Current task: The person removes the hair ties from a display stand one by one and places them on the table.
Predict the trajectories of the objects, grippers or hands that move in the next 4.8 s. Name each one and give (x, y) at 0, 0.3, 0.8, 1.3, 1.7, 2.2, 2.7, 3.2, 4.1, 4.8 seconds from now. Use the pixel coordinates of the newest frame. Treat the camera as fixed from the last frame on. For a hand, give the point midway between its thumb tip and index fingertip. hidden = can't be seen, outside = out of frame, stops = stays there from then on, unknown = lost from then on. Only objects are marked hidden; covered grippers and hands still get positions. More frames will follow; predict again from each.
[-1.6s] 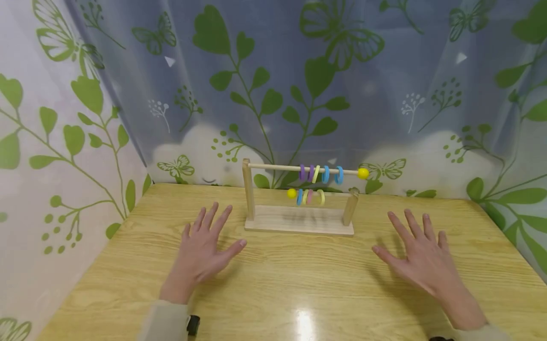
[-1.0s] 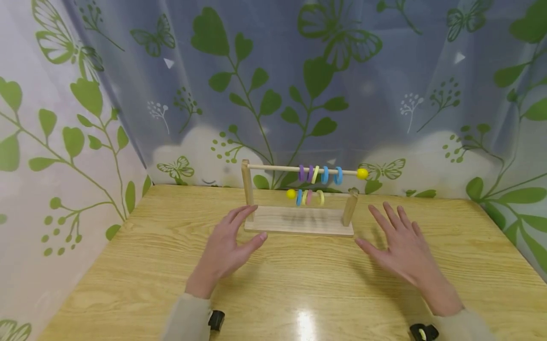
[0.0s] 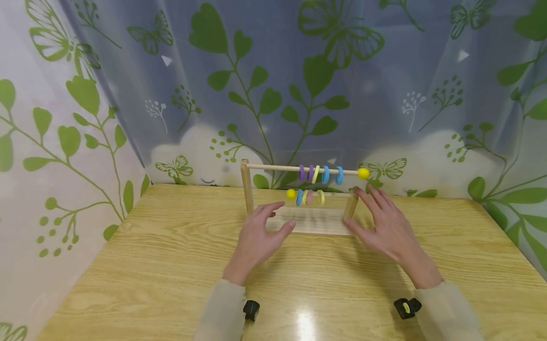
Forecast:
blue hair tie: (300, 198) (300, 198) (300, 198) (300, 198) (300, 197) (299, 197) (298, 196) (295, 194) (285, 193) (280, 197)
left hand: (289, 211) (294, 209) (297, 206) (299, 203) (299, 202) (299, 201) (297, 200) (295, 198) (282, 194) (275, 195)

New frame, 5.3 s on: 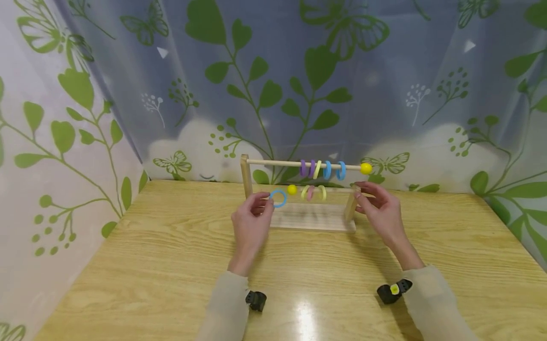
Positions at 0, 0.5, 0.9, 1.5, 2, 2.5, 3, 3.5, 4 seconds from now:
blue hair tie: (278, 198) (275, 210) (277, 218) (273, 229) (271, 237) (269, 244) (270, 246) stops
left hand: (272, 197) (270, 206) (271, 213) (267, 222) (266, 229) (265, 234) (264, 237) (265, 232) (270, 223)

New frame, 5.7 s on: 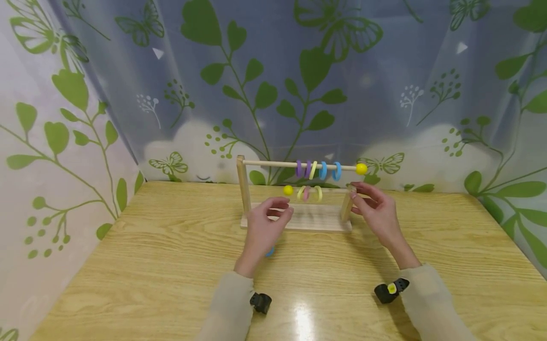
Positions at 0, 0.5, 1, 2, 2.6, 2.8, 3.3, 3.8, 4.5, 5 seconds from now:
yellow hair tie: (301, 193) (301, 193) (301, 193) (301, 193) (300, 193) (300, 192) (297, 191) (294, 191) (288, 189) (279, 190)
left hand: (291, 204) (295, 200) (298, 198) (301, 196) (300, 195) (300, 195) (296, 193) (294, 193) (287, 192) (279, 191)

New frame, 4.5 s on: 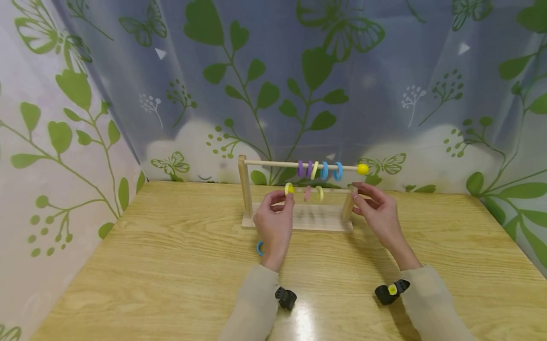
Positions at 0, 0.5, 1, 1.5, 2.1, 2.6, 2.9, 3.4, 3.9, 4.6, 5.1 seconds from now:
yellow hair tie: (289, 189) (281, 190) (276, 195) (273, 199) (275, 204) (275, 208) (278, 214) (282, 225) (282, 233) (282, 240) (281, 244)
left hand: (289, 192) (280, 191) (273, 193) (269, 196) (270, 200) (270, 203) (272, 208) (277, 218) (277, 225) (278, 230) (279, 234)

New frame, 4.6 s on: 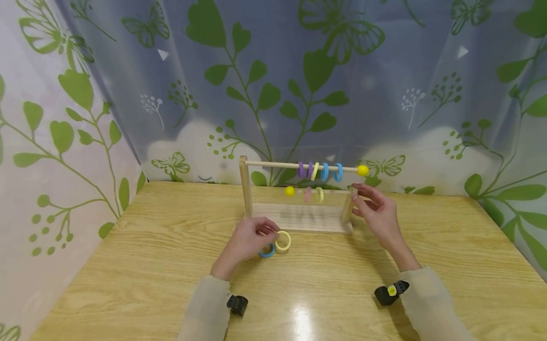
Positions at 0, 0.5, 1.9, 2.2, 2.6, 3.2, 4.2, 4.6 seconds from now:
left hand: (279, 231) (279, 235) (279, 235) (280, 231) (283, 219) (288, 210) (299, 201) (301, 199)

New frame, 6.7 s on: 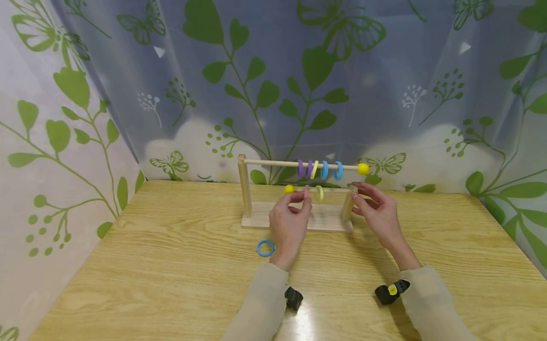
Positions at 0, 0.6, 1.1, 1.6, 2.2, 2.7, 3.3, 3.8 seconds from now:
pink hair tie: (307, 192) (302, 191) (300, 190) (296, 190) (291, 189) (284, 189) (277, 194) (277, 200)
left hand: (307, 195) (302, 192) (298, 191) (294, 191) (289, 191) (283, 191) (275, 194) (274, 197)

